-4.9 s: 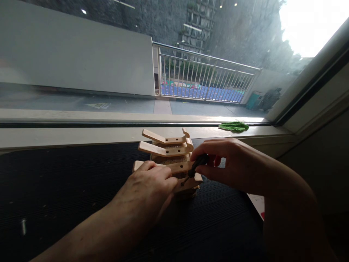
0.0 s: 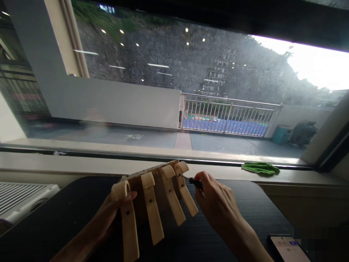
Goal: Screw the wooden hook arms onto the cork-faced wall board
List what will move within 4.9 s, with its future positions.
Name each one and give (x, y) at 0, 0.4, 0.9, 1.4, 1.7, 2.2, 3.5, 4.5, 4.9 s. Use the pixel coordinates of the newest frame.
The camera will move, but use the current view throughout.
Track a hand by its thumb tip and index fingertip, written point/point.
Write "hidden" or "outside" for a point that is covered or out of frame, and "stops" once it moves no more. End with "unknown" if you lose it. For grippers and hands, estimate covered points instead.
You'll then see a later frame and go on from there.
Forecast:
right hand: (201, 188)/(197, 183) (199, 184)/(198, 186) (202, 186)/(198, 182) (197, 184)/(199, 188) (202, 190)/(197, 184) (197, 182)/(199, 188) (201, 189)/(197, 184) (202, 186)/(198, 185) (199, 183)/(200, 191)

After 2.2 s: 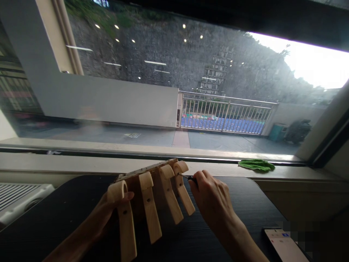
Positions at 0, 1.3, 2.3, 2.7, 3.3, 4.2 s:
wooden hook rack on cork board: (153, 198) (153, 199) (153, 198) (153, 199) (154, 202) (159, 208)
black-handled screwdriver: (193, 179) (194, 182) (194, 180) (195, 180) (197, 182) (205, 193)
left hand: (137, 192)/(135, 183) (137, 194)/(135, 188) (137, 193)/(136, 186) (138, 196)/(135, 182) (137, 191)/(140, 192) (67, 253)/(83, 244)
right hand: (194, 179)/(196, 185) (198, 186)/(194, 181) (199, 183)/(195, 182) (195, 180)/(197, 188) (201, 177)/(205, 191) (210, 191)/(204, 193)

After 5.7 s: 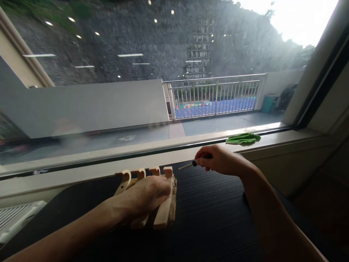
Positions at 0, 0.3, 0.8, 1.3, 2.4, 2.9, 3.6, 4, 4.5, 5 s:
black-handled screwdriver: (196, 162) (196, 158) (177, 176) (171, 176) (155, 175) stops
right hand: (198, 161)/(197, 164) (195, 157)/(198, 156) (175, 183)/(174, 179) (170, 181)/(166, 174) (160, 169)/(148, 160) (157, 168)/(152, 161) (161, 168)/(150, 163) (159, 169)/(154, 164) (152, 172)/(154, 164) (152, 175)/(157, 168)

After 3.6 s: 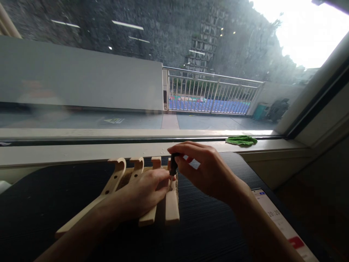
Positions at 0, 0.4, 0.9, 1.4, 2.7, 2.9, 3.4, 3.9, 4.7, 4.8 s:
right hand: (179, 160)/(167, 153) (176, 161)/(170, 154) (171, 164)/(170, 155) (170, 166)/(173, 159) (177, 162)/(167, 151) (180, 162)/(165, 154) (179, 162)/(166, 153) stops

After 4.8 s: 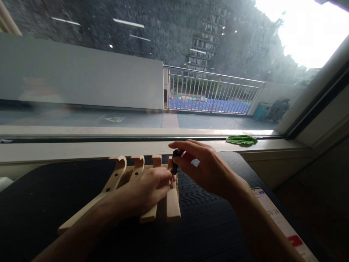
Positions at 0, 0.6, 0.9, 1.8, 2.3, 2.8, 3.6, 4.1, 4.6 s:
left hand: (172, 184)/(172, 190) (173, 184)/(173, 191) (172, 185)/(172, 191) (173, 183)/(171, 191) (173, 184)/(172, 189) (175, 174)/(181, 165) (174, 174)/(182, 170) (172, 173)/(180, 165) (176, 171)/(178, 164)
right hand: (179, 161)/(168, 149) (178, 160)/(166, 152) (184, 159)/(167, 150) (172, 162)/(173, 155) (179, 160)/(164, 151) (177, 158)/(168, 151) (174, 158)/(168, 153) (177, 157)/(170, 153) (178, 157)/(171, 154)

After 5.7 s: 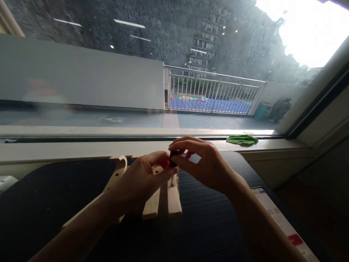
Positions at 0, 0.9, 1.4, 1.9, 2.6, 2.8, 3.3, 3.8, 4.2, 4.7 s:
left hand: (172, 170)/(179, 162) (173, 172)/(180, 163) (174, 172)/(181, 157) (176, 170)/(181, 155) (176, 170)/(180, 159) (175, 171)/(179, 160) (181, 167)/(183, 159) (176, 169)/(178, 159) (178, 171)/(182, 159) (180, 170)/(180, 159)
right hand: (175, 159)/(168, 155) (176, 158)/(171, 154) (174, 160)/(169, 156) (177, 157)/(169, 153) (177, 155)/(170, 155) (174, 157)/(173, 154) (179, 155)/(177, 155) (177, 154)/(175, 156) (174, 157)/(174, 158) (263, 166)/(263, 144)

